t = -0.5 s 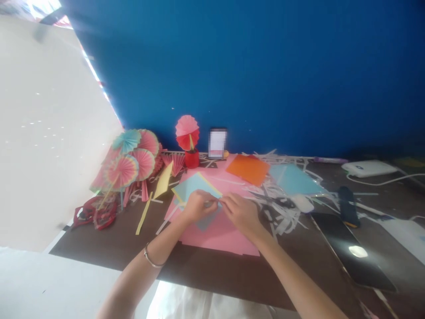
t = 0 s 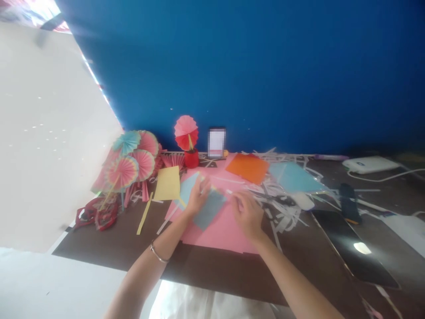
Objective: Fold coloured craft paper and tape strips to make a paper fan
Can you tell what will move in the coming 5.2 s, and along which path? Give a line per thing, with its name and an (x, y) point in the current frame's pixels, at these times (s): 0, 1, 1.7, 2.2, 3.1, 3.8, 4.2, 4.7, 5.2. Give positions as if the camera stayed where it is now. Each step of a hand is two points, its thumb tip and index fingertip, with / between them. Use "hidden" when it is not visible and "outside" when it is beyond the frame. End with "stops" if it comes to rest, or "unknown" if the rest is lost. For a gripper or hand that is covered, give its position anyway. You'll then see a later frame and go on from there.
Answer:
yellow paper strip: (144, 215) (147, 212) (210, 198) (206, 184) (202, 187) (207, 194) (208, 194) stops
left hand: (208, 184)/(205, 172) (150, 204)/(152, 194) (208, 187)/(208, 187) (198, 184)/(196, 184) (197, 181)/(199, 182) (212, 193)/(213, 195) (212, 197)/(218, 204) (213, 198)/(220, 204) (214, 197)/(222, 201)
right hand: (235, 198)/(231, 196) (237, 198)/(234, 197) (232, 205)/(224, 202) (238, 190)/(231, 185) (226, 200)/(220, 197) (218, 200)/(215, 200) stops

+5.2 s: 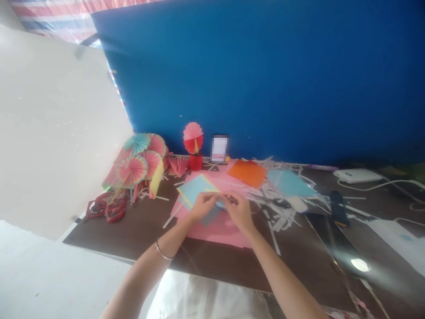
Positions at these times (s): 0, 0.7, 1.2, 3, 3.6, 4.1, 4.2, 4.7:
left hand: (218, 195)/(226, 199) (210, 188)/(214, 193) (207, 185)/(206, 196) (216, 194)/(216, 203) (215, 198)/(220, 206) (218, 199)/(221, 206) (219, 198)/(221, 206) (216, 194)/(218, 197)
right hand: (222, 195)/(220, 195) (225, 197)/(218, 196) (229, 197)/(220, 194) (228, 195)/(222, 192) (232, 194)/(226, 192) (233, 193)/(228, 193) (233, 193)/(228, 192) (229, 194)/(225, 194)

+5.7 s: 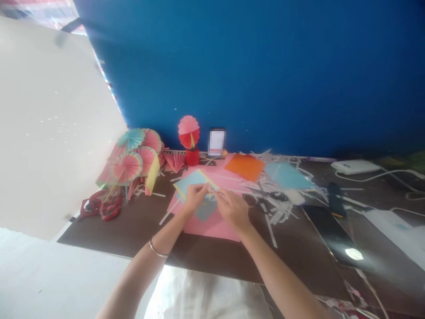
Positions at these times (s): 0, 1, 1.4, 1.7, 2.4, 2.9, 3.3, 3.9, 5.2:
yellow paper strip: (208, 191) (205, 192) (205, 192) (205, 193) (211, 188) (213, 186) (221, 200) (221, 202) (212, 188)
roll of double-sided tape: hidden hidden hidden hidden (215, 202) (215, 204) (212, 207) (212, 212) (213, 211)
left hand: (209, 183)/(210, 194) (205, 180)/(207, 192) (203, 180)/(208, 191) (203, 180)/(207, 191) (210, 185)/(209, 186) (210, 185)/(213, 184) (214, 188)/(215, 189) (215, 189)/(216, 192) (213, 187)/(212, 193)
right hand: (221, 196)/(211, 190) (218, 196)/(209, 191) (218, 197)/(208, 191) (217, 196)/(207, 190) (220, 196)/(211, 188) (220, 192)/(214, 189) (217, 190)/(214, 190) (215, 192)/(212, 194) (213, 191)/(213, 197)

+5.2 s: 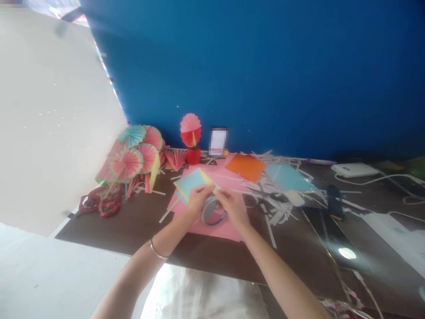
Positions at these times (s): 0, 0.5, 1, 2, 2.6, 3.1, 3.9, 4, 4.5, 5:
yellow paper strip: (214, 188) (209, 187) (208, 182) (213, 192) (214, 193) (210, 186) (208, 182) (207, 181) (203, 176) (208, 178)
left hand: (214, 186)/(213, 192) (213, 186)/(215, 190) (213, 186)/(215, 189) (210, 184)/(210, 184) (213, 185)/(214, 186) (212, 183)/(212, 185) (212, 182)/(212, 183) (211, 182)/(212, 184) (212, 183)/(210, 180) (214, 186)/(213, 184)

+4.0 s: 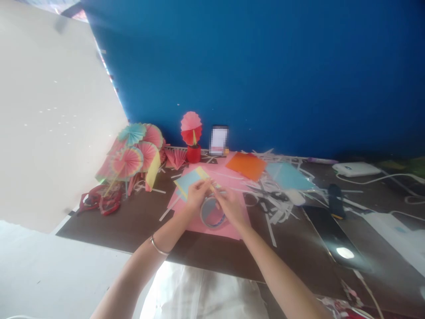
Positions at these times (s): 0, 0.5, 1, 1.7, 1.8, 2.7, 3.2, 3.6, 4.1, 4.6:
yellow paper strip: (207, 180) (203, 174) (209, 177) (201, 174) (202, 174) (210, 182) (214, 186) (213, 187) stops
roll of double-sided tape: (212, 213) (213, 209) (213, 208) (212, 208) (212, 208) hidden hidden (251, 200) stops
left hand: (212, 181)/(212, 182) (213, 182)/(210, 178) (215, 185)/(213, 182) (208, 180)/(206, 174) (208, 180)/(208, 175) (211, 183)/(215, 190) (213, 187)/(216, 191) (213, 189)/(217, 187) (215, 192)/(218, 191) (215, 193)/(218, 195)
right hand: (214, 188)/(217, 194) (215, 190)/(217, 195) (216, 189)/(216, 194) (213, 191)/(215, 196) (214, 190)/(214, 195) (222, 191)/(218, 183) (223, 192)/(219, 185) (222, 190)/(216, 188) (222, 191)/(216, 190) (222, 192)/(217, 193)

